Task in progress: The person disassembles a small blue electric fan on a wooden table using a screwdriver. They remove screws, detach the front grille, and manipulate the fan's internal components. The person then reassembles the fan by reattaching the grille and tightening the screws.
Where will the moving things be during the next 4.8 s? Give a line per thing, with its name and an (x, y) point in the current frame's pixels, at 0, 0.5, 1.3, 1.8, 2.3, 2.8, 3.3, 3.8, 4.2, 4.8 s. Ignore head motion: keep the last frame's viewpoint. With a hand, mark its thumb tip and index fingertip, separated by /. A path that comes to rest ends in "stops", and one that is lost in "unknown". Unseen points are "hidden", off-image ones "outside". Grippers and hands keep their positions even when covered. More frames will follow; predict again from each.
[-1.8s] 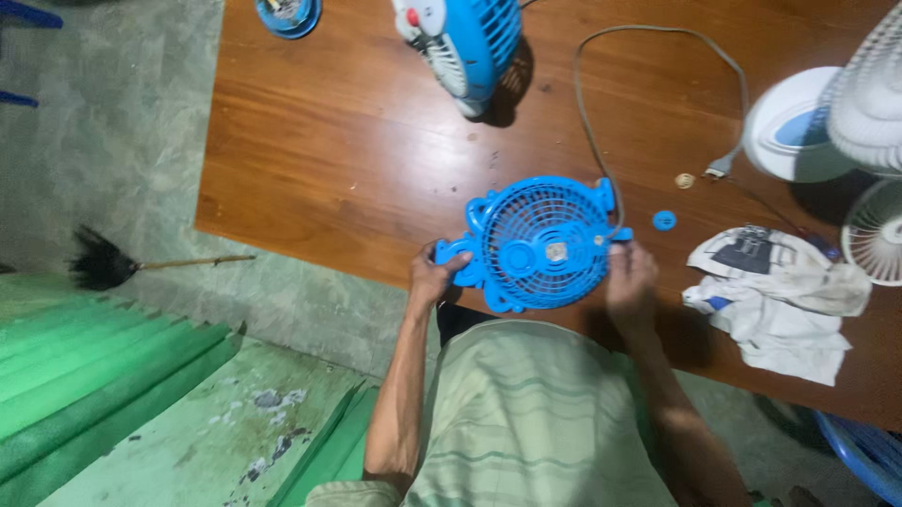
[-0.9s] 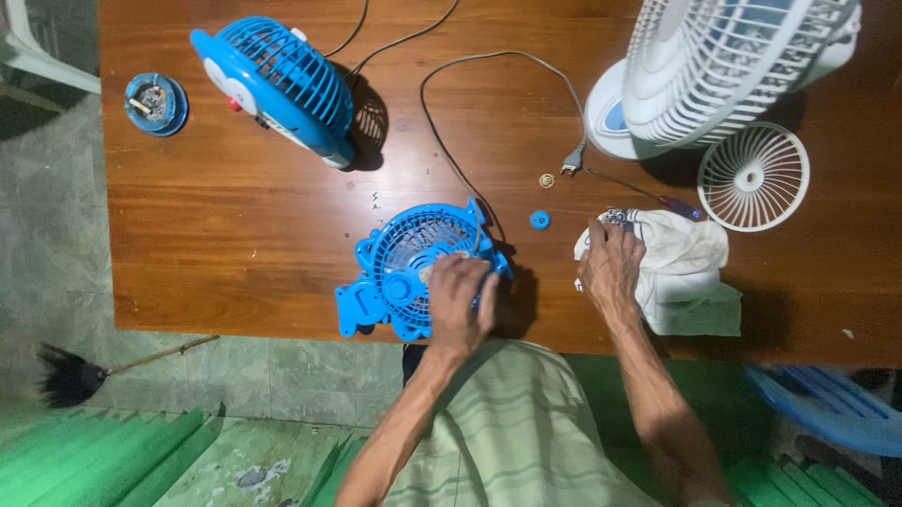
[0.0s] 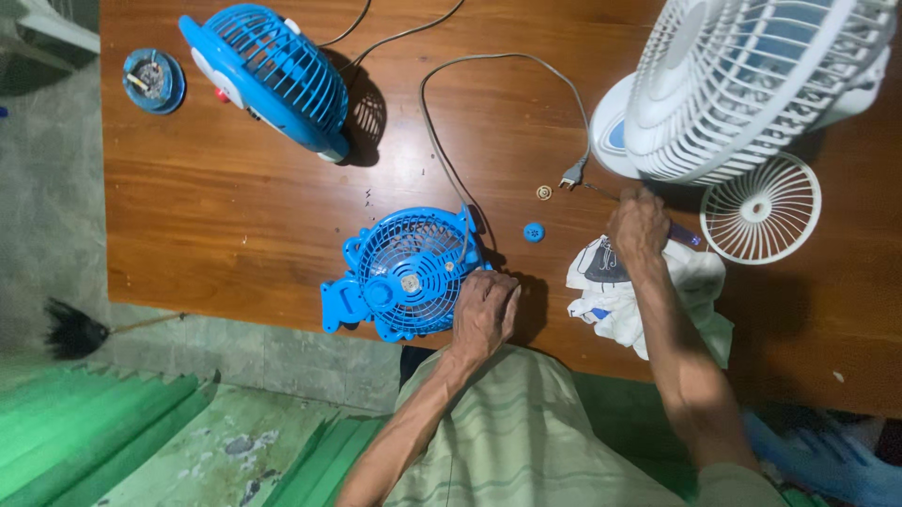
screwdriver with purple handle: (668, 228) (663, 236) (571, 219) (558, 241) (549, 255) (551, 263) (593, 279) (585, 289) (586, 307) (585, 297)
left hand: (517, 291)/(514, 281) (516, 291)/(513, 282) (535, 255)/(516, 226) (530, 237)/(531, 215) (523, 243)/(525, 234) (526, 247)/(525, 238) (543, 236)/(542, 244) (548, 226)/(547, 228) (540, 224)/(524, 204) (549, 223)/(537, 203)
right hand: (620, 208)/(626, 199) (618, 214)/(627, 208) (591, 228)/(573, 213) (573, 248)/(566, 244) (560, 263)/(549, 263) (555, 271)/(546, 265) (581, 258)/(571, 257) (583, 265)/(565, 265) (583, 289)/(571, 276) (585, 282)/(570, 272)

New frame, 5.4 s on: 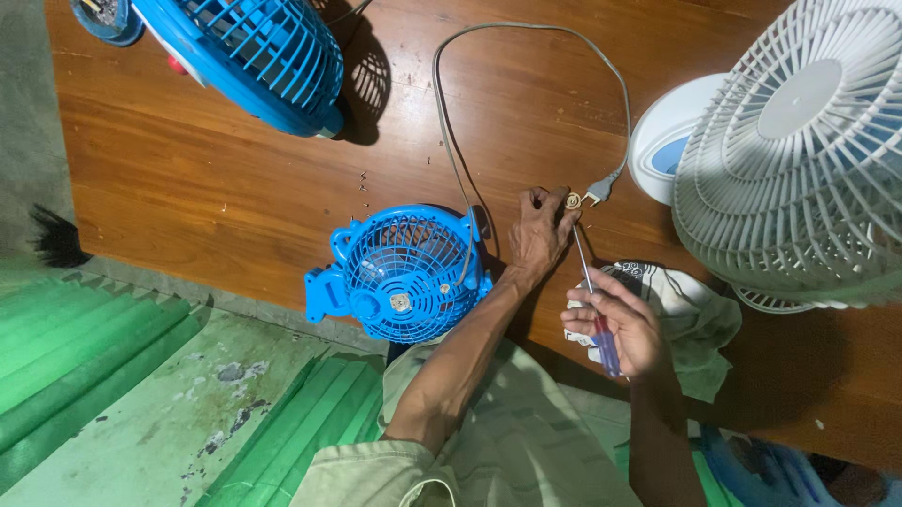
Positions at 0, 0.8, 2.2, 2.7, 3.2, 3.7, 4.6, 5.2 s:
blue duck-shaped fan: (406, 275) (406, 275) (406, 275) (406, 275) (414, 253) (416, 237) (421, 238) (425, 286)
screwdriver with purple handle: (595, 301) (600, 276) (564, 268) (537, 253) (538, 236) (493, 236) (509, 297) (521, 350)
left hand: (575, 215)/(564, 191) (574, 214)/(570, 194) (427, 157)/(426, 154) (393, 147)/(380, 140) (299, 243)/(293, 239) (304, 253)/(326, 254) (215, 319)/(223, 279) (226, 273)/(246, 260)
right hand: (602, 297)/(586, 275) (608, 293)/(603, 271) (586, 288)/(565, 262) (560, 283)/(547, 257) (526, 259)/(528, 264) (475, 249)/(478, 250) (507, 240)/(499, 254) (533, 275)/(506, 302)

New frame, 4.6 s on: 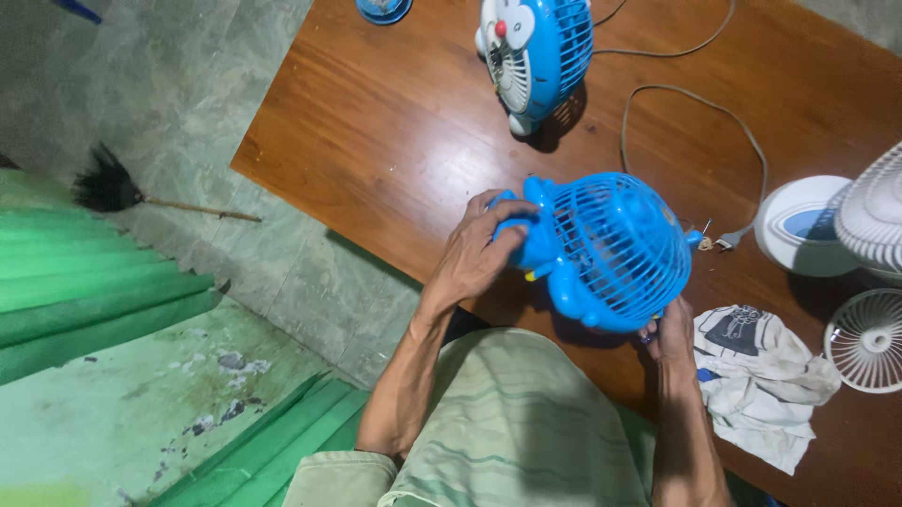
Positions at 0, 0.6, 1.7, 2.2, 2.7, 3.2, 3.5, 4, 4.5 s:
blue duck-shaped fan: (609, 253) (609, 291) (587, 289) (579, 293) (580, 279) (575, 272) (574, 272) (576, 264) (578, 259)
screwdriver with purple handle: (648, 331) (689, 367) (696, 285) (688, 284) (685, 259) (680, 252) (677, 253) (683, 252) hidden
left hand: (521, 233)/(529, 206) (572, 197)/(523, 205) (486, 188)/(490, 221) (474, 194)/(482, 228) (480, 181)/(489, 221) (482, 175)/(490, 222) (482, 183)/(491, 225) (489, 193)/(492, 223) (487, 195)/(492, 227)
right hand: (666, 282)/(649, 293) (730, 302)/(682, 324) (720, 292)/(675, 332) (714, 297)/(678, 321) (710, 253)/(680, 303) (704, 240)/(674, 290) (699, 243)/(659, 287) (698, 244)/(659, 276) (651, 303)/(653, 306)

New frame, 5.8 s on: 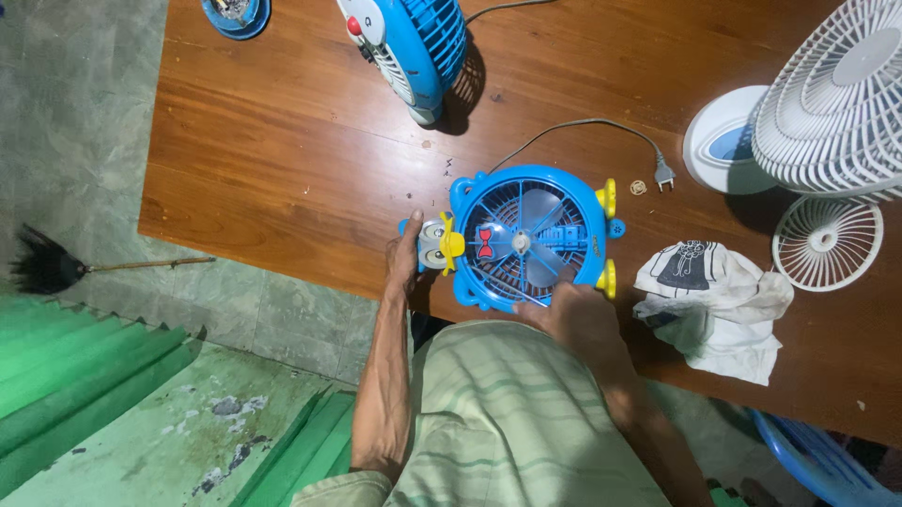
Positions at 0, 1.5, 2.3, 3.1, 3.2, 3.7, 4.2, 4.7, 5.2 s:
blue duck-shaped fan: (528, 241) (524, 251) (551, 254) (535, 257) (537, 258) (535, 262) (536, 263) (532, 258) (533, 253)
screwdriver with purple handle: (543, 303) (617, 193) (690, 225) (637, 260) (637, 256) (636, 258) (630, 254) (657, 232) (611, 258)
left hand: (416, 213)/(435, 242) (416, 223)/(432, 245) (400, 227)/(436, 249) (416, 280)/(427, 265) (420, 279)/(428, 266) (432, 279)/(430, 266) (440, 275)/(432, 251) (431, 271)/(435, 263) (424, 256)/(435, 266)
right hand: (517, 312)/(558, 296) (626, 197)/(608, 232) (685, 228)/(650, 271) (615, 286)/(605, 256) (614, 287)/(605, 256) (610, 289)/(605, 262) (607, 284)/(607, 268) (657, 277)/(661, 255) (609, 274)/(623, 258)

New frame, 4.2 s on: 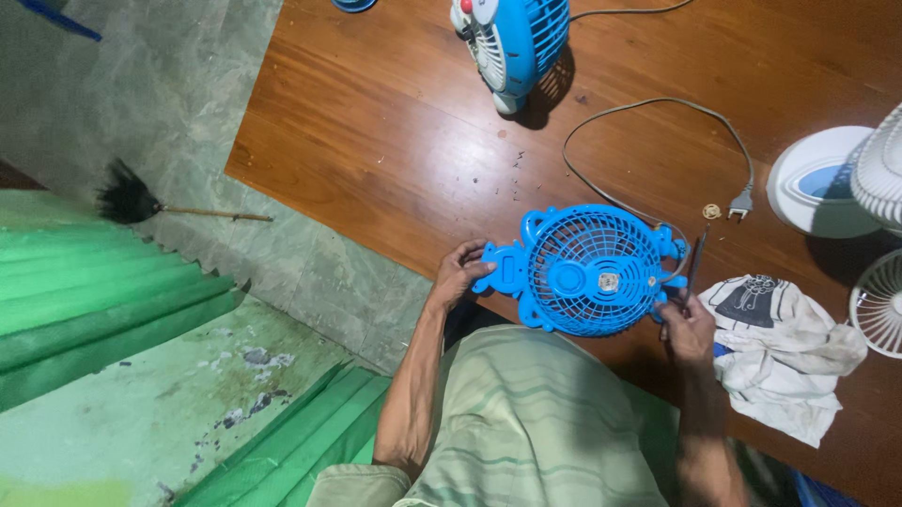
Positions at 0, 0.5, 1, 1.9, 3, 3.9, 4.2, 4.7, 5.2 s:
blue duck-shaped fan: (591, 270) (589, 263) (591, 258) (602, 244) (595, 257) (607, 233) stops
screwdriver with purple handle: (691, 279) (728, 257) (685, 266) (515, 290) (595, 253) (522, 271) (520, 276) (496, 282) (501, 282)
left hand: (493, 264)/(487, 240) (484, 258)/(487, 253) (480, 243)/(488, 255) (508, 275)/(499, 252) (535, 244)/(497, 232) (513, 265)/(498, 238) (515, 266)/(500, 240) stops
right hand: (660, 306)/(663, 290) (721, 303)/(728, 282) (679, 282)/(698, 269) (526, 303)/(527, 286) (587, 236)/(591, 234) (528, 279)/(539, 262) (523, 284)/(533, 267) (508, 295)/(497, 282) (503, 292)/(527, 273)

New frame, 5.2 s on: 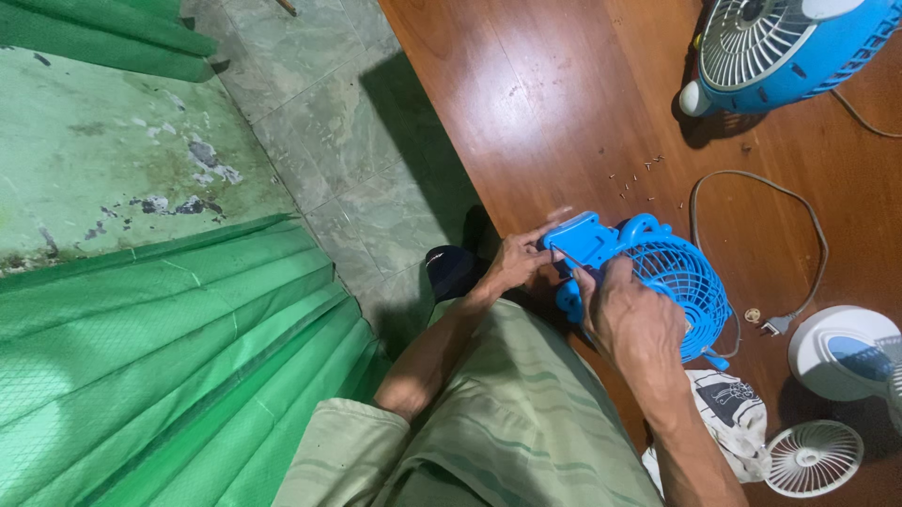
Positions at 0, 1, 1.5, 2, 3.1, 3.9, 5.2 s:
screwdriver with purple handle: (581, 269) (577, 269) (576, 264) (585, 255) (586, 249) (591, 264) (587, 260)
right hand: (579, 280)/(614, 278) (578, 280)/(606, 274) (577, 272)/(599, 251) (572, 261)/(607, 264) (585, 261)/(601, 254) (590, 271)/(618, 280) (591, 280)/(606, 272)

